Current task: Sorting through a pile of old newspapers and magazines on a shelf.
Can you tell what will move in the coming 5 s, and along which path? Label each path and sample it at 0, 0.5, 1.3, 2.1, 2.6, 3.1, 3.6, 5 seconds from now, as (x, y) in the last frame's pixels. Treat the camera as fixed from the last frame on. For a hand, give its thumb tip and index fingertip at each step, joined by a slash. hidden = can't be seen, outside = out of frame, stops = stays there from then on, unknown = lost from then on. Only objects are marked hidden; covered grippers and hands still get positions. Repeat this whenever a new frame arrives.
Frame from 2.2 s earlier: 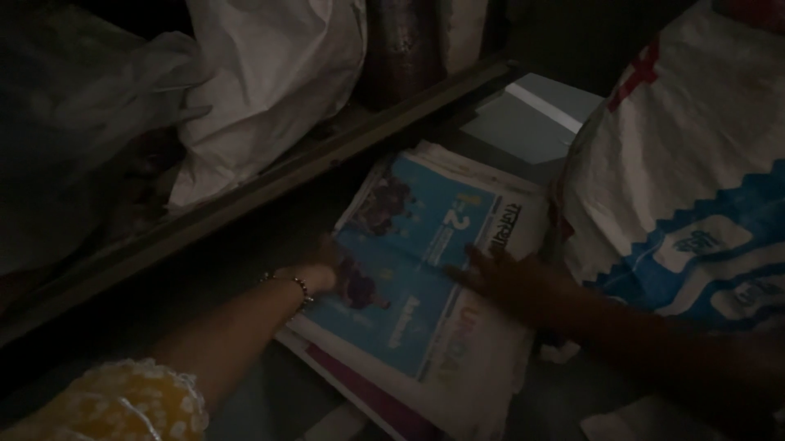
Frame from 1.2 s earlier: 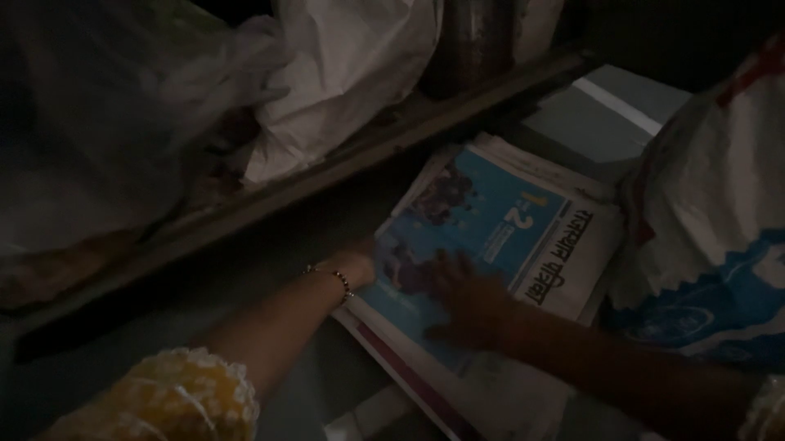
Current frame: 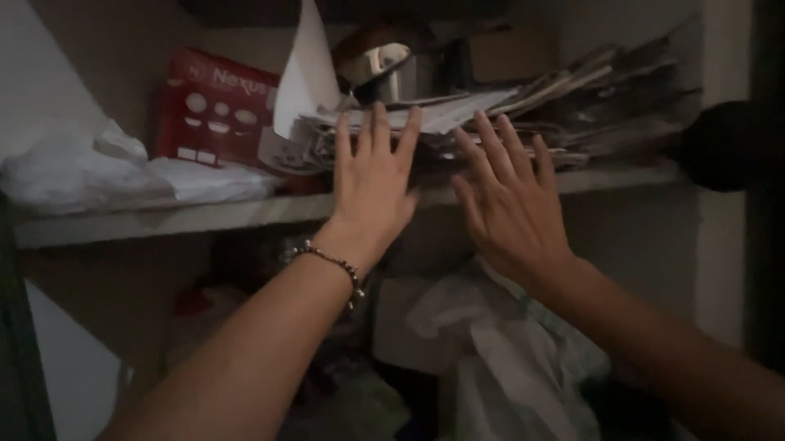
folded Hindi newspaper: (362, 123) (362, 123) (362, 107) (371, 115) (366, 100) (365, 76) (408, 78) (378, 108)
left hand: (406, 190)/(409, 101) (422, 138)/(407, 135) (415, 150)/(385, 131) (381, 167)/(343, 138) (377, 158)/(345, 134) (370, 122)/(359, 108) (363, 65)/(359, 67) (322, 113)/(315, 110)
right hand: (460, 182)/(464, 132) (426, 116)/(424, 105) (424, 143)/(441, 67) (418, 169)/(418, 121) (406, 138)/(409, 113) (422, 120)/(405, 106) (463, 55)/(470, 65) (421, 96)/(437, 90)

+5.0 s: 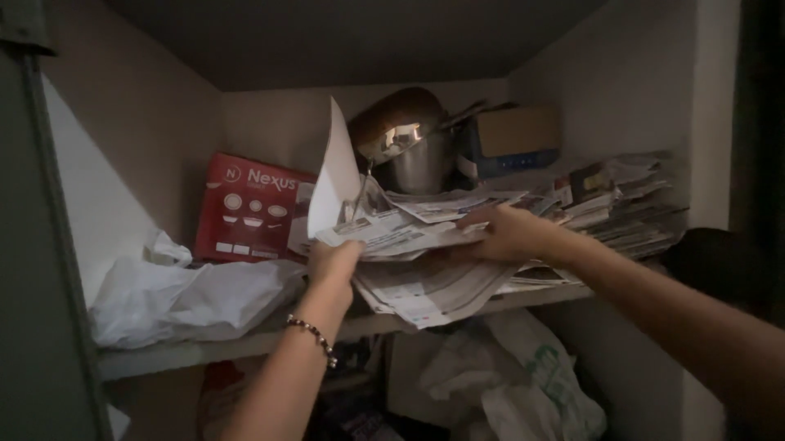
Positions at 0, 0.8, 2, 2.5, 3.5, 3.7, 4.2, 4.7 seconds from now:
folded Hindi newspaper: (411, 257) (354, 249) (420, 256) (421, 275) (427, 261) (430, 263) (422, 258) (428, 269)
left hand: (357, 243)/(350, 234) (300, 184)/(309, 180) (366, 182)/(367, 187) (399, 160)/(405, 141) (349, 189)/(330, 149) (325, 180)/(332, 186) (308, 197)/(302, 163) (356, 218)/(329, 192)
right hand: (450, 259)/(460, 232) (423, 235)/(434, 232) (454, 196)/(458, 198) (411, 157)/(418, 166) (501, 157)/(484, 178) (517, 163)/(500, 179) (537, 170)/(522, 171) (535, 196)/(537, 182)

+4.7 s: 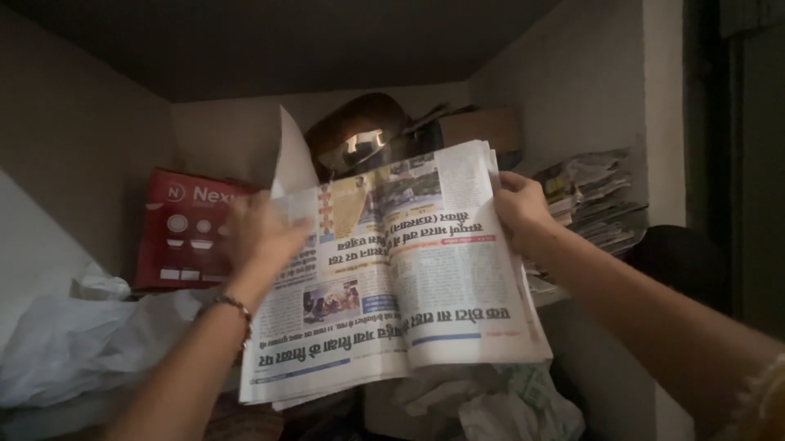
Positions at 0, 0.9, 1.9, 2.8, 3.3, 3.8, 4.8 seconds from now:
folded Hindi newspaper: (392, 269) (437, 136) (368, 209) (398, 236) (414, 270) (417, 273) (413, 261)
left hand: (314, 221)/(284, 195) (368, 173)/(377, 147) (263, 129)/(260, 144) (319, 212)/(275, 194) (348, 256)/(313, 262) (351, 264)/(314, 256) (353, 256)/(321, 238)
right hand: (497, 190)/(499, 176) (498, 177)/(484, 181) (442, 153)/(442, 170) (456, 186)/(461, 208) (460, 223)/(469, 230) (458, 229)/(469, 242) (484, 216)/(484, 218)

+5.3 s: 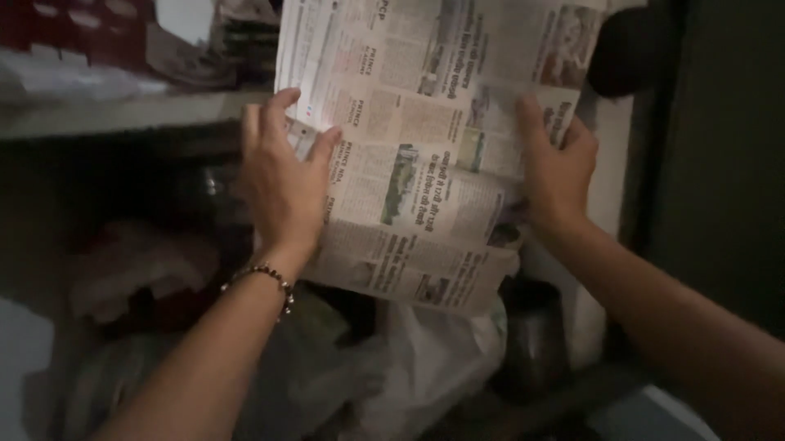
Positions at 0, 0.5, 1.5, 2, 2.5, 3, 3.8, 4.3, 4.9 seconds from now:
folded Hindi newspaper: (423, 153) (490, 289) (517, 355) (513, 370) (515, 377) (504, 412) outside outside (498, 421)
left hand: (335, 132)/(293, 98) (407, 258)/(371, 247) (423, 298)/(417, 289) (412, 310)/(409, 306) (402, 323)/(382, 311) (429, 351)/(413, 339) (425, 362)/(420, 355) (432, 384)/(420, 359) (411, 355)/(395, 324)
right hand: (524, 106)/(519, 122) (580, 226)/(581, 229) (583, 307)/(571, 310) (599, 324)/(571, 324) (588, 344)/(575, 344) (617, 326)/(571, 329) (634, 317)/(598, 322) (669, 303)/(628, 306) (586, 371)/(556, 369)

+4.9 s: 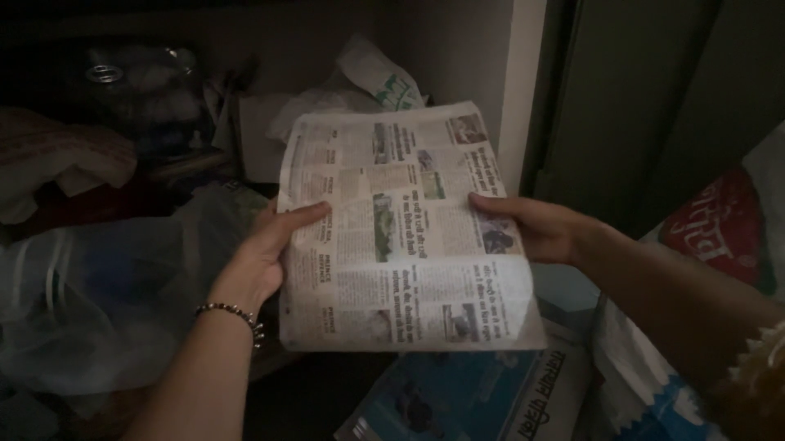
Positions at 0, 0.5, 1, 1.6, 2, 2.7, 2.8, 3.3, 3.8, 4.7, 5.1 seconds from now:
folded Hindi newspaper: (402, 233) (414, 248) (418, 232) (432, 298) (453, 354) (462, 380) (462, 380) (462, 380) hidden hidden hidden
left hand: (330, 209)/(316, 199) (345, 229)/(330, 220) (349, 213)/(313, 195) (348, 285)/(335, 248) (356, 320)/(356, 288) (356, 256)/(356, 219) (347, 235)/(347, 196) (281, 90)/(289, 33) outside outside outside
right hand: (474, 199)/(455, 213) (475, 219)/(459, 221) (481, 197)/(472, 202) (525, 237)/(531, 236) (559, 296)/(573, 301) (480, 245)/(493, 215) (459, 221)/(467, 193) (313, 97)/(306, 58) outside outside outside

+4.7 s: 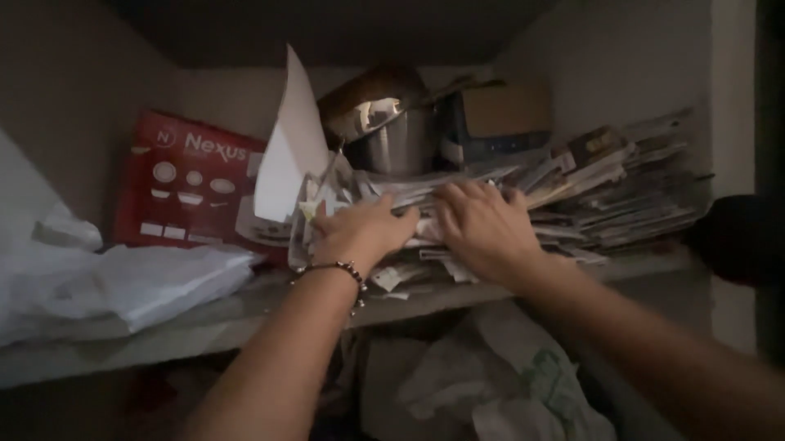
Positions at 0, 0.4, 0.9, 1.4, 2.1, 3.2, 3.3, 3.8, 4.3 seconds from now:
dark magazine with red and yellow patches: (589, 149) (589, 149) (589, 149) (589, 149) (589, 149) (589, 149) (589, 149) (604, 144) (595, 124)
left hand: (411, 212)/(391, 191) (411, 218)/(392, 198) (391, 218)/(380, 213) (407, 210)/(384, 208) (402, 195)/(385, 218) (399, 198)/(388, 191) (397, 198)/(386, 190) (443, 218)/(455, 179) (510, 198)/(486, 189)
right hand: (445, 208)/(446, 193) (453, 231)/(451, 206) (448, 240)/(447, 206) (449, 235)/(455, 213) (456, 208)/(457, 198) (467, 190)/(473, 184) (478, 189)/(481, 179) (567, 170)/(597, 141) (614, 123)/(627, 87)

